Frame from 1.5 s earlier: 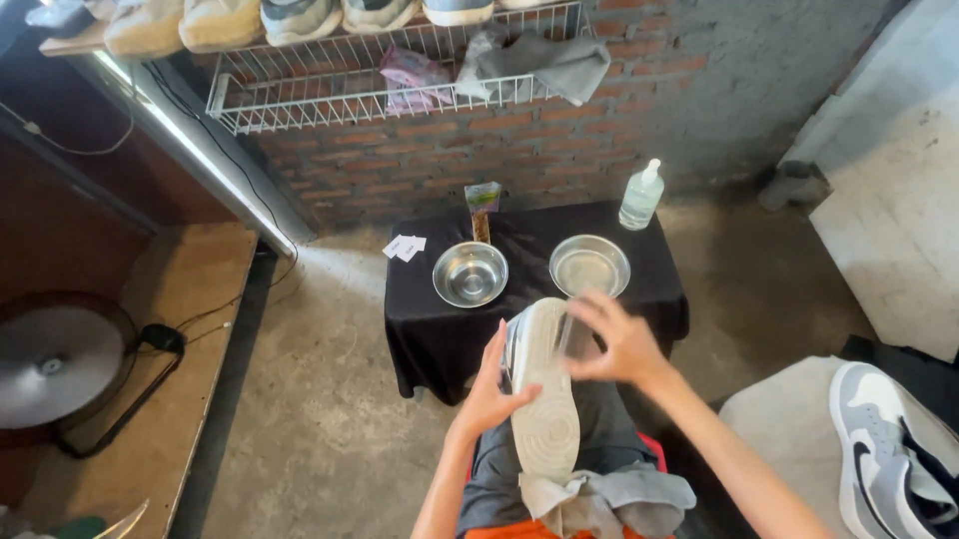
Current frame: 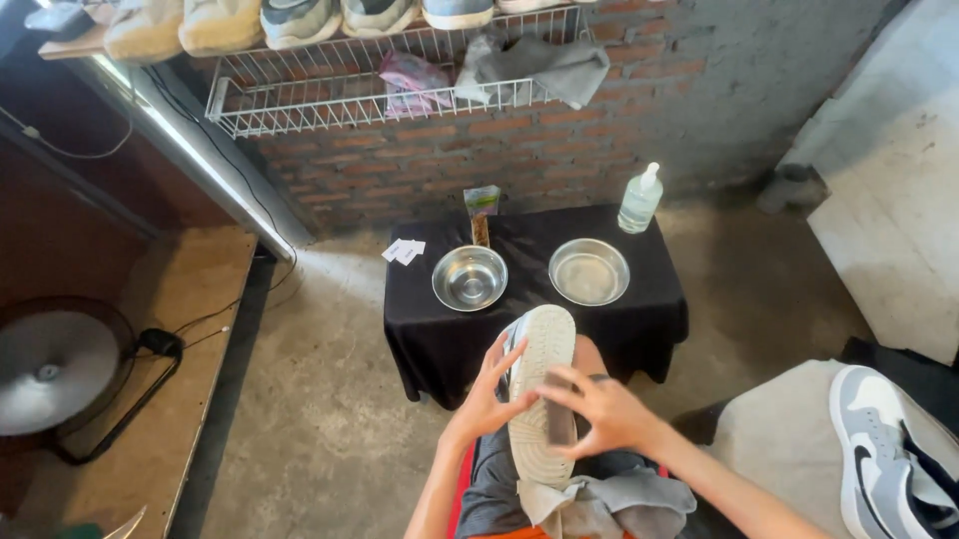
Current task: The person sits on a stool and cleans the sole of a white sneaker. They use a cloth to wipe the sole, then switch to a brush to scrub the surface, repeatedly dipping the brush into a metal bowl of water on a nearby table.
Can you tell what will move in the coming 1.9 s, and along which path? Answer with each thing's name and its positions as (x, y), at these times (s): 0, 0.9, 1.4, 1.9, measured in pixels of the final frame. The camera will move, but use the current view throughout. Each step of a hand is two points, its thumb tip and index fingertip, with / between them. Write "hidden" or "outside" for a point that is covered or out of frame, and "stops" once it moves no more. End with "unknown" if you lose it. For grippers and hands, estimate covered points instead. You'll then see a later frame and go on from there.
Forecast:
dark brown scrub brush: (560, 412) (570, 351) (552, 380) (576, 302)
right hand: (550, 451)/(537, 388) (547, 386)/(561, 323) (534, 418)/(535, 357) (553, 330)/(570, 275)

